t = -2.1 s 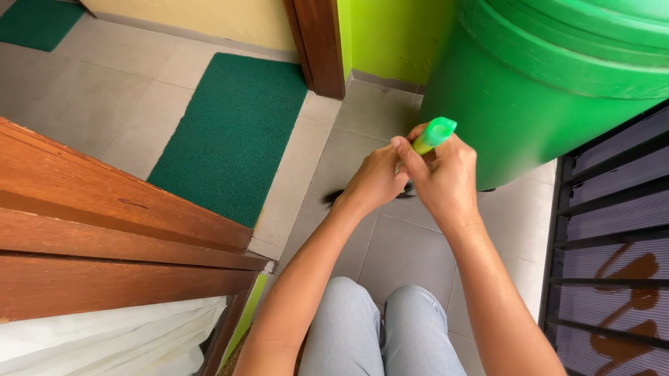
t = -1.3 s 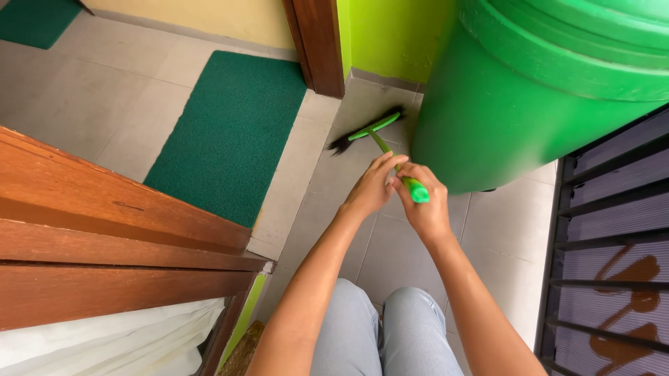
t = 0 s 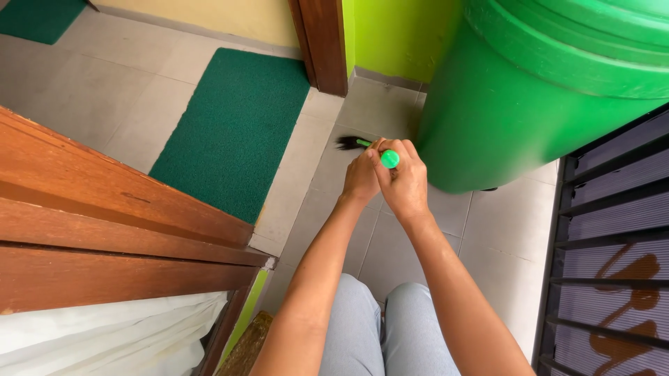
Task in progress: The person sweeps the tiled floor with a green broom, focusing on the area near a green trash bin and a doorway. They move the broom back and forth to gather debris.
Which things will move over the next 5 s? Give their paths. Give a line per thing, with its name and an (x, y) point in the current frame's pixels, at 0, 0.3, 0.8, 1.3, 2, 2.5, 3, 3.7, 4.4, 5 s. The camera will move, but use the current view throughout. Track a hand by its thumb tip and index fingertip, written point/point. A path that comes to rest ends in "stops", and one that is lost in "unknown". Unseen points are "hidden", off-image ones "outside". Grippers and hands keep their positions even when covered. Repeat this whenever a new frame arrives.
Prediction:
green broom with black bristles: (385, 155) (394, 154) (389, 161) (374, 155) (393, 159) (385, 164) (373, 158) (381, 170) (370, 165) (359, 169)
left hand: (392, 155)/(387, 150) (406, 153)/(401, 147) (391, 160)/(393, 157) (381, 175)/(383, 159) (398, 161)/(399, 156) (402, 169)/(390, 164) (380, 172)/(379, 166) (389, 175)/(391, 167) (377, 169)/(375, 164) (363, 174)/(363, 169)
right hand: (368, 153)/(381, 153) (378, 141)/(394, 143) (376, 135)/(393, 140) (364, 179)/(374, 171) (377, 144)/(394, 143) (371, 162)/(386, 161) (367, 186)/(372, 179) (371, 165)/(384, 146) (365, 174)/(363, 160) (347, 165)/(361, 157)

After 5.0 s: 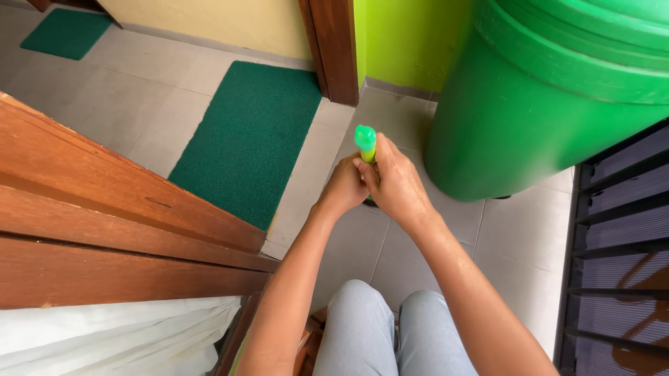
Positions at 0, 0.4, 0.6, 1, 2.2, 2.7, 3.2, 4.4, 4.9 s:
green broom with black bristles: (369, 167) (374, 164) (376, 157) (381, 161) (391, 156) (380, 168) (395, 148) (387, 143) (376, 153)
left hand: (373, 173)/(372, 168) (369, 183)/(377, 165) (373, 182)/(382, 161) (387, 165)/(387, 160) (398, 157)/(400, 137) (391, 171)/(388, 164) (398, 153)/(403, 132) (397, 147)/(396, 141) (379, 157)/(378, 159)
right hand: (358, 163)/(371, 154) (371, 186)/(364, 172) (376, 189)/(368, 176) (369, 160)/(376, 149) (384, 150)/(391, 136) (372, 172)/(378, 161) (386, 148)/(398, 124) (376, 135)/(383, 117) (363, 150)/(373, 140)

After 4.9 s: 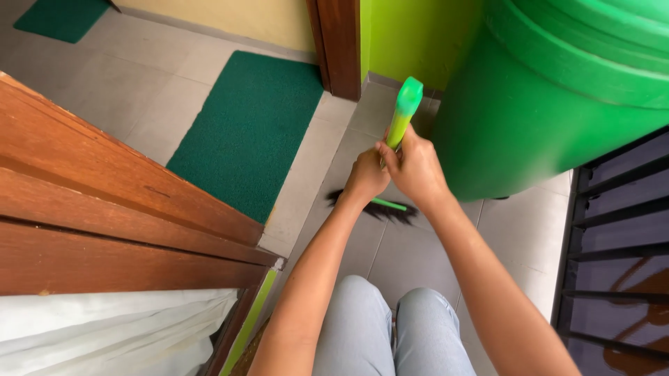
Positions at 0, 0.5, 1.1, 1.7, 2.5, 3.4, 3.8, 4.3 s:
green broom with black bristles: (390, 149) (389, 161) (398, 152) (394, 157) (402, 147) (389, 156) (391, 175) (392, 174)
left hand: (391, 154)/(389, 156) (391, 170)/(395, 146) (403, 159)/(403, 147) (395, 168)/(397, 145) (404, 154)/(404, 141) (393, 161)/(395, 144) (403, 181)/(397, 178) (388, 202)/(400, 182)
right hand: (378, 146)/(389, 136) (384, 168)/(392, 156) (390, 133)/(414, 134) (389, 162)/(398, 151) (397, 135)/(417, 128) (378, 153)/(390, 144) (379, 169)/(396, 167) (387, 207)/(395, 197)

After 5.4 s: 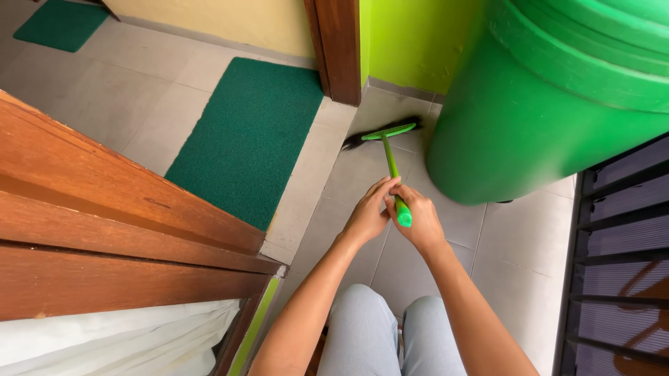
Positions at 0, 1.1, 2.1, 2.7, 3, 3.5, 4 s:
green broom with black bristles: (393, 170) (383, 165) (379, 167) (375, 177) (377, 171) (387, 176) (380, 184)
left hand: (390, 208)/(397, 178) (393, 170)/(388, 166) (379, 185)/(384, 169) (390, 183)/(385, 167) (378, 198)/(384, 173) (398, 177)/(395, 168) (393, 190)/(389, 181)
right hand: (386, 199)/(391, 192) (373, 167)/(381, 161) (369, 192)/(369, 185) (366, 185)/(372, 177) (371, 196)/(374, 190) (382, 166)/(387, 160) (375, 188)/(382, 180)

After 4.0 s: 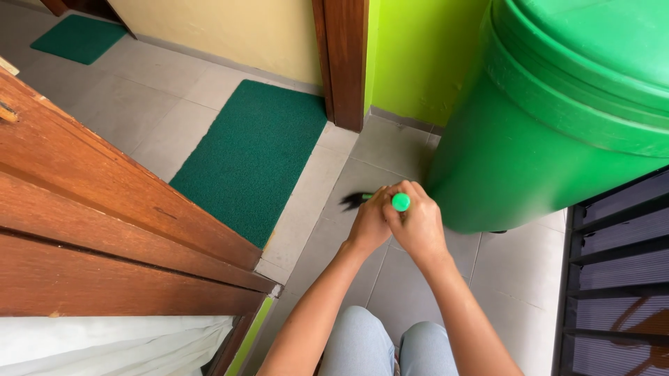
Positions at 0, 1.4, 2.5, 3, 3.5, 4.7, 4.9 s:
green broom with black bristles: (390, 200) (396, 170) (401, 169) (411, 162) (409, 160) (414, 153) (414, 158)
left hand: (400, 207)/(397, 198) (407, 173)/(404, 168) (408, 175)/(406, 169) (412, 171)/(413, 165) (419, 163)/(414, 159) (423, 155)/(419, 152) (416, 162)/(414, 159)
right hand: (386, 202)/(393, 195) (389, 166)/(397, 161) (395, 168)/(402, 159) (407, 145)/(418, 141) (402, 148)/(415, 146) (407, 137)/(422, 136) (408, 141)/(418, 136)

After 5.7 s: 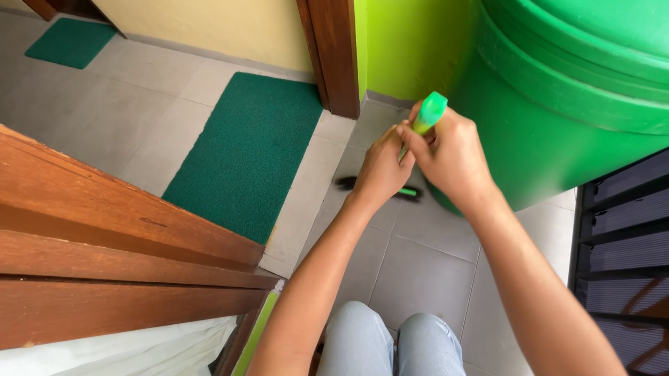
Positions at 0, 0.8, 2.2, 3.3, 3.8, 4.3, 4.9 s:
green broom with black bristles: (409, 144) (396, 148) (405, 135) (396, 145) (388, 157) (401, 143) (389, 167)
left hand: (414, 144)/(411, 125) (407, 149)/(404, 139) (410, 130)/(410, 127) (410, 143)/(408, 141) (400, 155)/(399, 151) (406, 147)/(405, 142) (399, 177)/(401, 167)
right hand: (400, 129)/(412, 123) (390, 145)/(400, 137) (399, 117)/(414, 107) (389, 134)/(400, 130) (382, 159)/(391, 151) (391, 128)/(408, 116) (386, 185)/(393, 174)

